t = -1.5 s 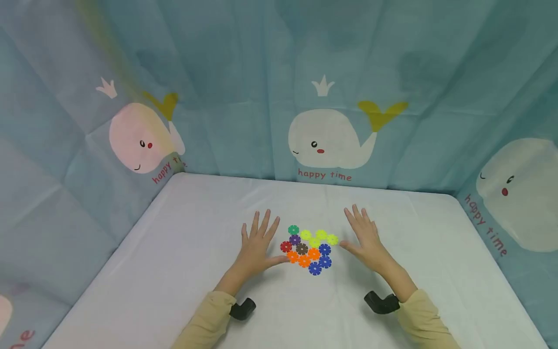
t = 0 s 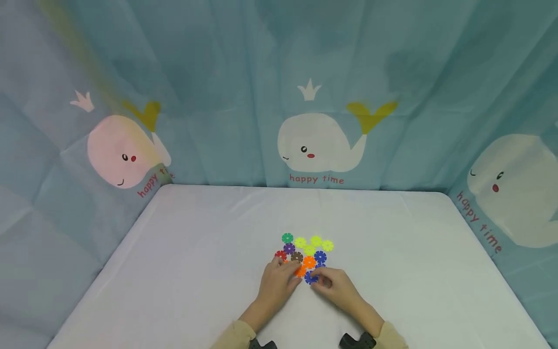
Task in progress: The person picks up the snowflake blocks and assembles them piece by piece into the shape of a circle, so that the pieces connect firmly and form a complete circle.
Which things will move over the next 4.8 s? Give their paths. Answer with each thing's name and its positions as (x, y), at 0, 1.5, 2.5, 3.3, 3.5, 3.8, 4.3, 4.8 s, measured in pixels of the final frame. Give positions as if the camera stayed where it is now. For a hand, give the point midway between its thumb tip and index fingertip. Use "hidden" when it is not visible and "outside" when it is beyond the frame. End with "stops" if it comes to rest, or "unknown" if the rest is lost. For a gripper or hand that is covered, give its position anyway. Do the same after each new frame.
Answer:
right hand: (306, 284) (306, 279) (305, 281) (311, 272) (311, 270) (310, 270) (310, 272) (309, 276)

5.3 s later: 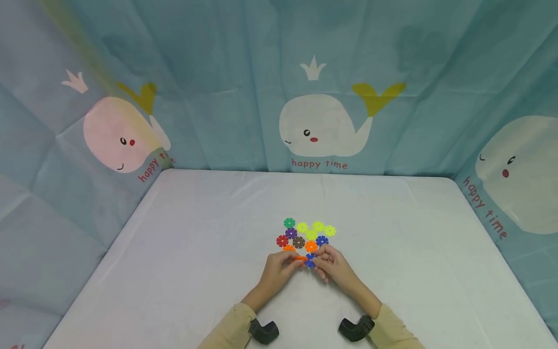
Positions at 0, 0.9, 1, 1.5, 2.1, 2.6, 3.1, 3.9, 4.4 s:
orange snowflake block: (301, 259) (297, 261) (297, 262) (297, 266) (297, 266) (296, 266) (296, 267) (294, 270) (295, 272)
orange snowflake block: (311, 246) (311, 246) (311, 246) (311, 246) (312, 257) (316, 258) (314, 255) (312, 258) (312, 259)

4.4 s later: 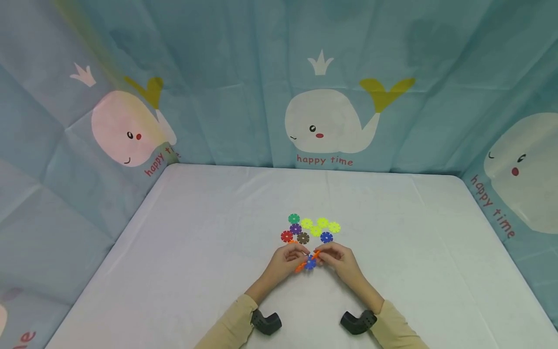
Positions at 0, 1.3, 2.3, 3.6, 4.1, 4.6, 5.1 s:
orange snowflake block: (300, 268) (299, 271) (298, 267) (298, 274) (297, 274) (294, 274) (285, 274)
blue snowflake block: (310, 262) (307, 263) (306, 259) (304, 263) (303, 265) (301, 264) (291, 264)
orange snowflake block: (316, 255) (311, 253) (311, 248) (310, 255) (310, 257) (309, 257) (299, 256)
blue snowflake block: hidden (326, 249) (325, 251) (322, 255) (321, 257) (319, 256) (308, 255)
left hand: (304, 259) (304, 256) (303, 253) (302, 260) (302, 262) (301, 262) (290, 258)
right hand: (313, 255) (326, 248) (318, 253) (316, 258) (316, 261) (312, 261) (297, 259)

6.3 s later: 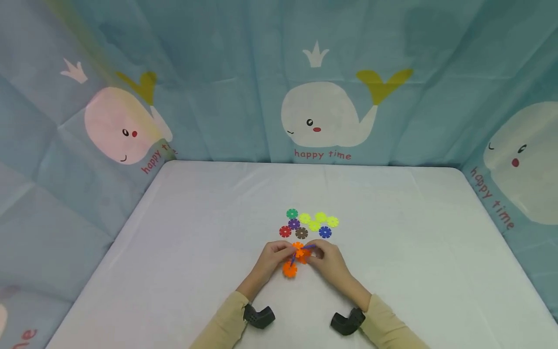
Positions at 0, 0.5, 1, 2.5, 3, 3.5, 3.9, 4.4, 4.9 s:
orange snowflake block: (289, 269) (286, 269) (288, 269) (299, 285) (297, 286) (297, 286) (297, 288) (295, 291) (292, 293)
blue snowflake block: (293, 259) (289, 257) (291, 259) (295, 273) (295, 274) (294, 275) (294, 276) (293, 279) (291, 281)
orange snowflake block: (298, 250) (296, 247) (297, 250) (293, 263) (292, 263) (292, 264) (291, 266) (290, 268) (290, 271)
blue snowflake block: (309, 247) (306, 244) (307, 247) (297, 252) (296, 253) (297, 254) (297, 255) (296, 258) (296, 261)
orange snowflake block: (304, 256) (318, 242) (316, 246) (301, 244) (301, 245) (301, 246) (301, 247) (302, 250) (302, 253)
blue snowflake block: (325, 232) (325, 232) (325, 232) (327, 242) (328, 242) (320, 239) (314, 245) (313, 249) (313, 252)
right hand: (300, 255) (314, 242) (312, 248) (319, 240) (318, 242) (314, 242) (310, 248) (309, 253) (308, 257)

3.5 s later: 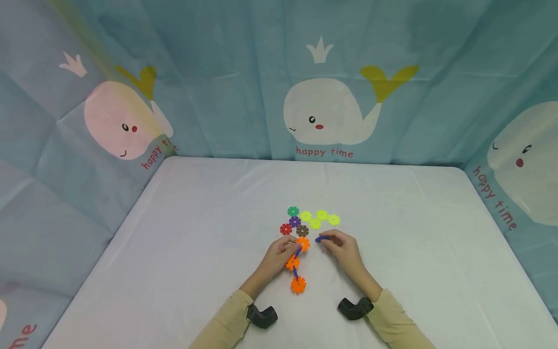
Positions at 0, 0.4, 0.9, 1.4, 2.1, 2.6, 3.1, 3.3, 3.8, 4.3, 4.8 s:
orange snowflake block: (298, 285) (298, 286) (296, 289) (293, 291) (300, 291) (301, 295) (307, 290) (312, 288) (312, 291) (309, 294) (307, 296)
blue snowflake block: (296, 273) (295, 275) (294, 278) (292, 280) (296, 281) (297, 284) (301, 281) (305, 279) (304, 284) stops
orange snowflake block: (293, 263) (293, 264) (291, 266) (291, 269) (293, 271) (293, 274) (295, 271) (297, 270) (297, 274) stops
blue snowflake block: (298, 252) (299, 253) (297, 256) (297, 259) (299, 259) (297, 262) (297, 259) (297, 258) (298, 262) stops
orange snowflake block: (303, 244) (303, 246) (303, 248) (303, 251) (304, 250) (302, 253) (300, 250) (299, 250) (301, 253) stops
blue snowflake block: (322, 238) (316, 244) (315, 247) (315, 251) (315, 248) (312, 250) (306, 243) (305, 241) (308, 246) stops
yellow snowflake block: (334, 220) (334, 220) (334, 220) (334, 220) (334, 220) (334, 220) (333, 220) (335, 228) (336, 234) (320, 246) (316, 243)
right hand: (315, 241) (311, 246) (311, 251) (310, 255) (312, 251) (311, 252) (328, 233) (330, 233) (328, 237) (315, 243) (311, 239)

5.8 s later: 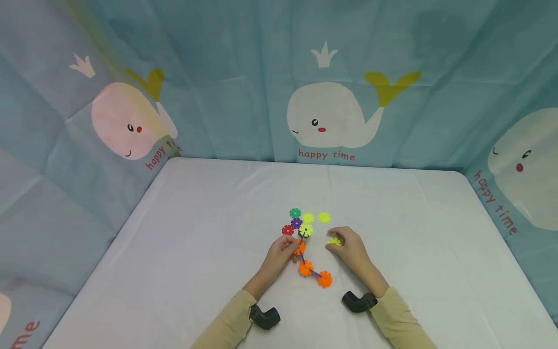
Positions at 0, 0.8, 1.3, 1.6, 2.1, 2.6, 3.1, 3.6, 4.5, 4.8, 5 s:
blue snowflake block: (315, 273) (313, 277) (315, 271) (313, 269) (306, 265) (306, 265) (310, 269) (312, 271) (306, 272) stops
orange snowflake block: (306, 268) (304, 271) (305, 266) (304, 261) (297, 258) (297, 260) (300, 262) (302, 264) (297, 264) stops
blue snowflake block: (303, 258) (300, 261) (302, 256) (302, 250) (294, 247) (295, 249) (298, 251) (300, 254) (295, 252) stops
orange snowflake block: (300, 248) (300, 251) (302, 246) (300, 241) (292, 239) (294, 239) (296, 242) (299, 244) (296, 242) (291, 243) (292, 244)
yellow snowflake block: (334, 241) (323, 233) (322, 227) (323, 223) (318, 235) (322, 237) (322, 237) (322, 237) (322, 237) (322, 237) (327, 235)
brown snowflake block: (305, 232) (305, 232) (305, 232) (305, 232) (305, 232) (311, 236) (318, 227) (320, 226) (317, 227) (312, 224) (312, 225)
left hand: (294, 246) (298, 241) (304, 234) (304, 229) (295, 226) (296, 229) (299, 230) (301, 233) (299, 230) (294, 230) (294, 231)
right hand: (322, 243) (320, 237) (318, 231) (320, 225) (310, 234) (306, 237) (316, 227) (315, 227) (311, 231) (313, 239) (319, 237)

